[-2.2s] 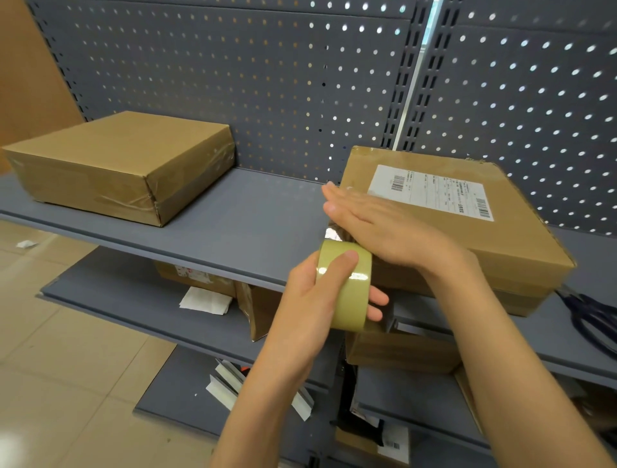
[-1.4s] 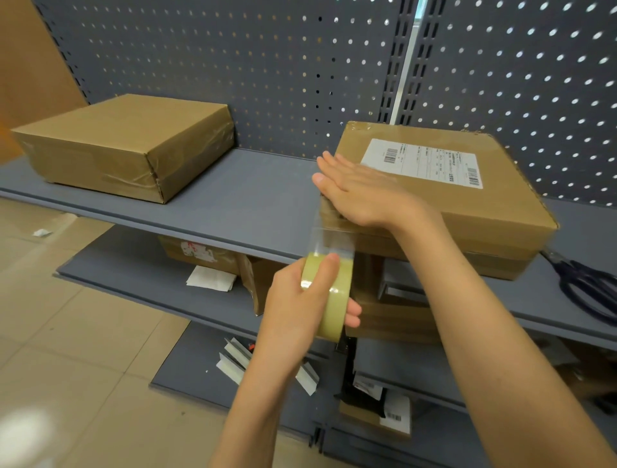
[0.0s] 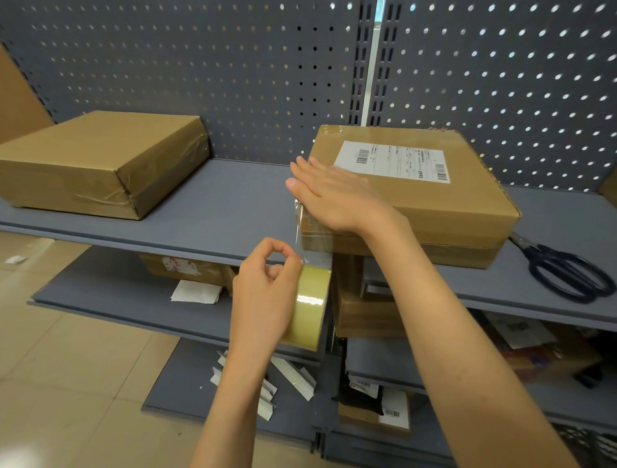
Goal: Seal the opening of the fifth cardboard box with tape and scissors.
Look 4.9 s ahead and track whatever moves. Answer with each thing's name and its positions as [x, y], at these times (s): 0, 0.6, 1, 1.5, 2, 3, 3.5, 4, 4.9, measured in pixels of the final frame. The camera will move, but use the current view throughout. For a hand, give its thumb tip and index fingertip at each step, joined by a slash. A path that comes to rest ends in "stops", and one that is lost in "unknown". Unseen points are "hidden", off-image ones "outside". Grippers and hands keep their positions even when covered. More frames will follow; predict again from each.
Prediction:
dark blue-handled scissors: [554, 265] [554, 265] [554, 265] [554, 265] [531, 252] [457, 204] [404, 255] [400, 270] [371, 265]
right hand: [293, 178]/[292, 158] [295, 173]/[293, 159] [331, 160]/[324, 169] [489, 173]/[479, 178] [546, 256]/[553, 251] [449, 218]/[470, 204] [389, 274]/[421, 251] [385, 294]/[412, 271] [364, 285]/[386, 273]

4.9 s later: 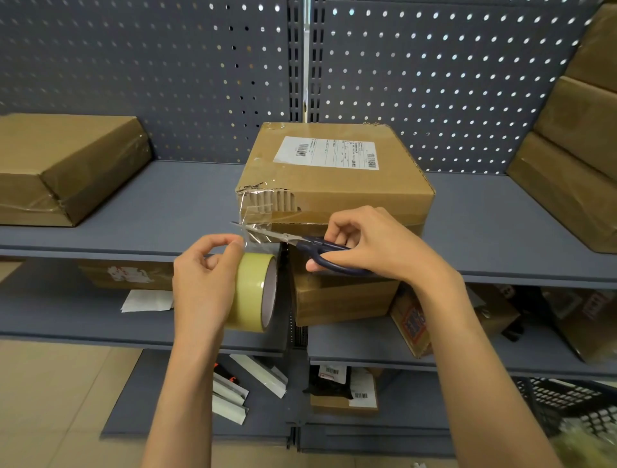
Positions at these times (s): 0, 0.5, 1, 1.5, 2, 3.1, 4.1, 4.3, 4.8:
roll of clear yellowish packing tape: [253, 291] [244, 285] [260, 290] [301, 293] [314, 289] [309, 289] [302, 257] [301, 265] [294, 250]
dark blue-handled scissors: [310, 247] [299, 238] [386, 148] [458, 192] [436, 231] [449, 236] stops
left hand: [240, 236]/[246, 240] [224, 232]/[232, 235] [241, 236]/[251, 243] [291, 232]/[299, 238] [302, 229]/[311, 235] [307, 226]/[312, 235] [318, 244]/[323, 258] [318, 235]/[320, 255] [306, 212]/[323, 231]
right hand: [304, 266]/[325, 254] [289, 263]/[311, 246] [369, 157]/[394, 161] [455, 193]/[468, 198] [439, 228]/[453, 228] [307, 227]/[299, 226] [304, 195]/[301, 204] [313, 178]/[307, 187] [278, 136]/[275, 146]

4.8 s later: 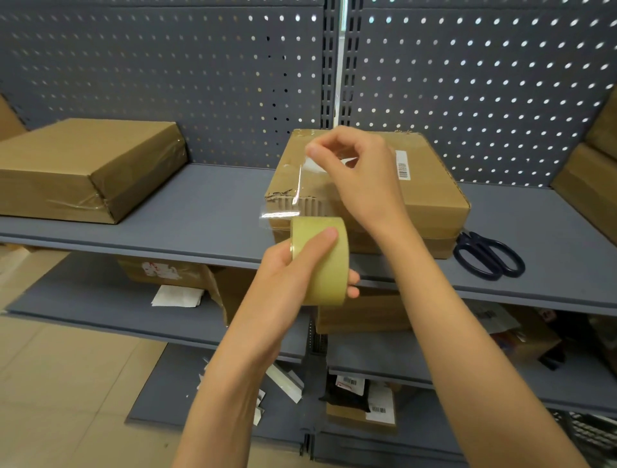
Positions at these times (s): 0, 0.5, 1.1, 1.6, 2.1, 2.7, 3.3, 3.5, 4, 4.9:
roll of clear yellowish packing tape: [320, 261] [311, 252] [307, 254] [310, 256] [306, 301] stops
left hand: [334, 223]/[351, 242] [324, 221]/[336, 232] [319, 223]/[329, 227] [314, 231]/[328, 237] [312, 258]/[320, 275] [288, 256]/[283, 251] [288, 257]/[292, 256] [287, 257]/[293, 257] [285, 253]/[290, 254] [287, 253]/[289, 251]
right hand: [310, 145]/[306, 155] [301, 167]/[306, 169] [300, 179]/[307, 204] [303, 193]/[305, 199] [302, 189]/[293, 178] [302, 189]/[292, 177] [303, 188]/[303, 194] [301, 189]/[304, 192] [299, 191]/[307, 188] [486, 243]/[499, 234]

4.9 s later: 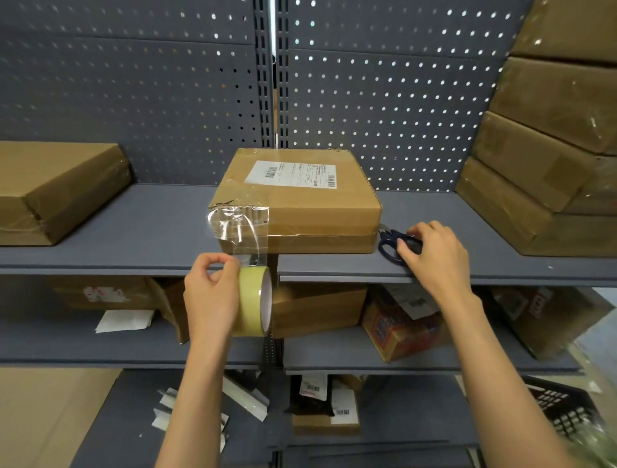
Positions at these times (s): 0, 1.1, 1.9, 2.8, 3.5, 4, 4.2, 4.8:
dark blue-handled scissors: [397, 242] [375, 182] [318, 266] [305, 269] [307, 267] [306, 270] [306, 269] [303, 274]
right hand: [401, 237]/[412, 230] [374, 194]/[391, 181] [310, 291]/[332, 259] [304, 279]/[311, 268] [304, 281]/[310, 267] [297, 291]/[310, 268] [297, 290]/[308, 266] [294, 294]/[308, 272]

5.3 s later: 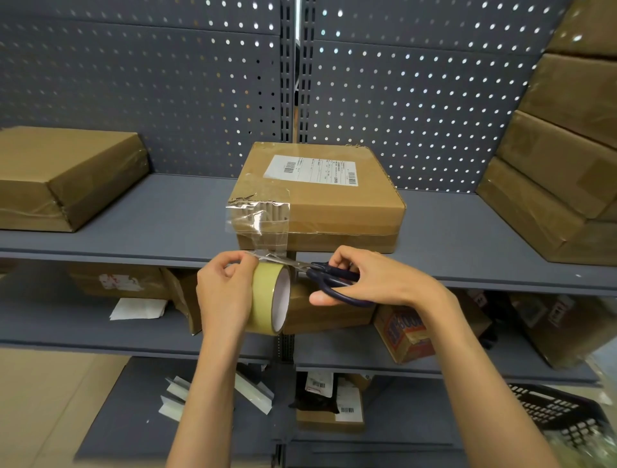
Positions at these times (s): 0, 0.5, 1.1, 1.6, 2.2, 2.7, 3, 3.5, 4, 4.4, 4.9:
roll of clear yellowish packing tape: [269, 298] [268, 299] [265, 298] [265, 298] [259, 301] [265, 301] [278, 300] [283, 298] [294, 301] [294, 284] [195, 220]
dark blue-handled scissors: [321, 274] [326, 273] [322, 276] [324, 273] [317, 275] [389, 206] [440, 205] [420, 242] [418, 248] stops
left hand: [251, 254]/[258, 255] [249, 254]/[256, 255] [247, 255]/[255, 255] [247, 255]/[255, 256] [238, 259]/[246, 258] [245, 257]/[252, 257] [259, 252]/[264, 253] [264, 249]/[267, 250] [278, 249]/[283, 253] [290, 252]/[283, 243] [200, 224]/[194, 196]
right hand: [311, 295]/[325, 275] [317, 292]/[332, 277] [312, 289]/[333, 287] [318, 286]/[339, 287] [308, 299]/[323, 283] [359, 222]/[389, 214] [431, 214]/[446, 215] [424, 247]/[435, 249] [421, 246]/[435, 250] [419, 216]/[420, 210] [336, 192]/[338, 193]

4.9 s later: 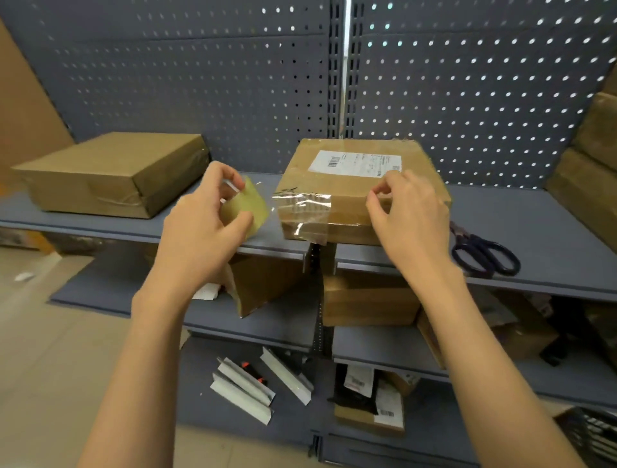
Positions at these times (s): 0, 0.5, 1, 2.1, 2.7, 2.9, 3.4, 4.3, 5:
roll of clear yellowish packing tape: [245, 206] [226, 208] [221, 206] stops
left hand: [250, 211]/[245, 185] [231, 216]/[232, 198] [286, 180]/[295, 150] [302, 205]/[307, 180] [298, 223]/[308, 179] [295, 224]/[308, 177] [293, 217]/[263, 190] [305, 178]/[271, 169] [299, 183]/[304, 181]
right hand: [377, 183]/[380, 185] [330, 186]/[337, 189] [292, 175]/[302, 161] [307, 208]/[326, 181] [314, 230]/[323, 180] [300, 223]/[323, 181] [311, 205]/[329, 162] [333, 184]/[345, 157] [449, 185]/[431, 196]

